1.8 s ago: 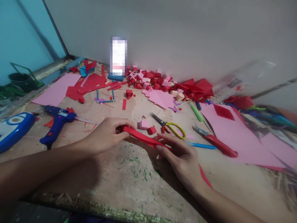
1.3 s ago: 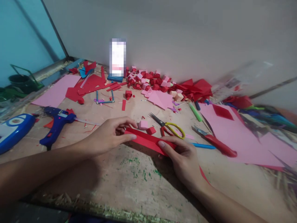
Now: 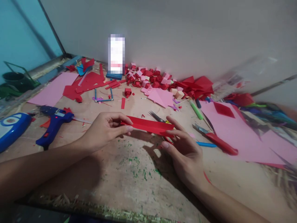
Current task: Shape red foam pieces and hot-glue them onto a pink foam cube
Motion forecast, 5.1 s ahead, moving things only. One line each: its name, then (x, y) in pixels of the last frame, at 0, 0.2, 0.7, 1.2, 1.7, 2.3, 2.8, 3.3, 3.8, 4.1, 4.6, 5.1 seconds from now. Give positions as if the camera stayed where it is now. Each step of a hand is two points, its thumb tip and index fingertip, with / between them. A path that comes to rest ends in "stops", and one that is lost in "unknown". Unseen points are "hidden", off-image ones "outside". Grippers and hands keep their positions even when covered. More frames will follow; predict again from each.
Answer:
long red foam strip: (149, 126) (149, 129) (151, 132) (150, 133) (150, 134) (145, 137) (145, 141) (148, 135) (147, 141) (149, 141) (148, 142) (148, 143)
left hand: (135, 128)/(132, 127) (135, 130)/(131, 128) (137, 134)/(133, 131) (137, 133)/(133, 134) (136, 133)/(130, 131) (136, 136)/(133, 124) (137, 141)/(139, 136) (136, 141)/(139, 138) (138, 145)/(142, 145) (138, 145)/(145, 144) (137, 138)/(139, 142) (138, 140)/(140, 142)
right hand: (163, 141)/(167, 133) (161, 139)/(163, 133) (159, 141)/(157, 137) (158, 141)/(157, 138) (156, 140)/(166, 117) (156, 141)/(154, 136) (151, 147)/(152, 136) (154, 141)/(154, 132) (156, 139)/(151, 137) (157, 138)/(151, 141) (155, 142)/(149, 137) (150, 148)/(147, 141)

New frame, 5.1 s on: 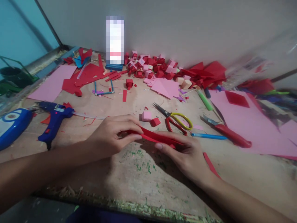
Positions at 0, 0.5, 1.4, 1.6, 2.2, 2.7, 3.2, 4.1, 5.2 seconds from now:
long red foam strip: (152, 136) (149, 138) (148, 134) (148, 134) (147, 137) (149, 134) (159, 138) (157, 138) (154, 126)
left hand: (141, 133)/(143, 136) (140, 135)/(143, 130) (137, 134)/(134, 141) (137, 135)/(138, 139) (138, 136)/(128, 147) (138, 138)/(129, 147) (144, 143)/(140, 151) (144, 145)/(135, 155) (138, 128)/(132, 138)
right hand: (154, 141)/(152, 134) (155, 140)/(151, 138) (157, 139)/(154, 134) (159, 136)/(153, 136) (157, 138)/(151, 140) (160, 134)/(158, 139) (158, 140)/(154, 145) (160, 137)/(154, 146) (178, 124)/(167, 136)

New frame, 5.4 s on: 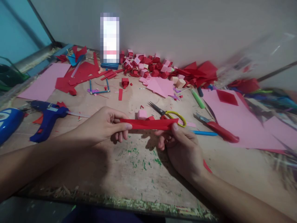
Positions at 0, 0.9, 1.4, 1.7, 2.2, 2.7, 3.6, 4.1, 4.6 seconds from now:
long red foam strip: (149, 125) (148, 125) (149, 124) (166, 134) (157, 129) (154, 126) (147, 127) (145, 128) (143, 129)
left hand: (133, 127)/(130, 134) (131, 126)/(128, 135) (133, 126)/(129, 136) (140, 134)/(136, 144) (139, 138)/(133, 148) (136, 131)/(129, 141) (132, 124)/(135, 126) (133, 120)/(130, 132) (134, 119)/(130, 132)
right hand: (171, 122)/(161, 131) (159, 126)/(155, 135) (159, 128)/(157, 133) (145, 145)/(143, 144) (159, 128)/(154, 142) (174, 120)/(171, 130) (160, 127)/(156, 125) (160, 129)/(157, 123) (159, 131)/(155, 126)

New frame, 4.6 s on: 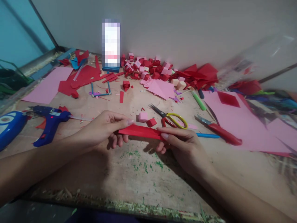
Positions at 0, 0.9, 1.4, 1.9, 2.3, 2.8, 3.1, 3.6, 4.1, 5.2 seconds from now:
long red foam strip: (144, 132) (145, 138) (145, 142) (144, 142) (144, 143) (142, 141) (144, 143) (144, 143) (144, 144) (141, 150)
left hand: (135, 121)/(132, 134) (136, 131)/(136, 137) (138, 136)/(132, 147) (136, 134)/(124, 147) (135, 137)/(126, 147) (133, 135)/(127, 145) (138, 143)/(136, 142) (134, 142)/(135, 143) (137, 140)/(138, 141) (138, 143)/(135, 146)
right hand: (160, 133)/(156, 128) (153, 134)/(148, 143) (150, 137)/(148, 147) (152, 137)/(148, 149) (150, 139)/(149, 154) (151, 139)/(144, 144) (150, 139)/(146, 147) (149, 140)/(144, 147) (149, 141)/(143, 145) (144, 148)/(144, 160)

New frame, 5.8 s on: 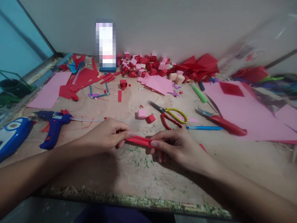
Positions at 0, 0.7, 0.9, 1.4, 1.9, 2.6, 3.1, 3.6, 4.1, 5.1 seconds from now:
long red foam strip: (141, 141) (143, 130) (144, 131) (142, 143) (144, 142) (145, 148) (146, 145) (142, 143) (143, 149) (142, 141)
left hand: (134, 134)/(122, 146) (131, 119)/(130, 131) (131, 123)/(128, 133) (135, 136)/(134, 143) (135, 142)/(137, 142) (137, 148)/(139, 146) (140, 142)/(141, 144) (139, 143)/(133, 144) (139, 149)/(137, 150) (137, 140)/(138, 139)
right hand: (149, 140)/(149, 153) (156, 130)/(156, 144) (155, 130)/(158, 146) (146, 140)/(146, 147) (146, 140)/(145, 146) (145, 142)/(146, 153) (144, 150)/(143, 151) (147, 149)/(143, 147) (146, 147)/(146, 158) (147, 142)/(146, 151)

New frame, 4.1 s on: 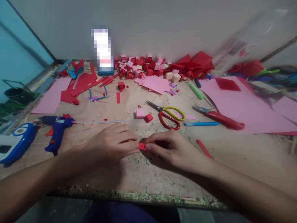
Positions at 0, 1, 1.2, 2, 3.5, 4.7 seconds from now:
long red foam strip: (142, 147) (141, 139) (142, 136) (140, 137) (137, 137) (136, 133)
left hand: (137, 147)/(136, 148) (136, 138)/(137, 138) (135, 133)/(134, 140) (133, 132)/(131, 143) (134, 138)/(133, 137) (132, 129)/(132, 131)
right hand: (144, 144)/(145, 155) (145, 140)/(145, 148) (148, 136)/(146, 142) (147, 135)/(148, 146) (146, 140)/(141, 140) (142, 133)/(140, 136)

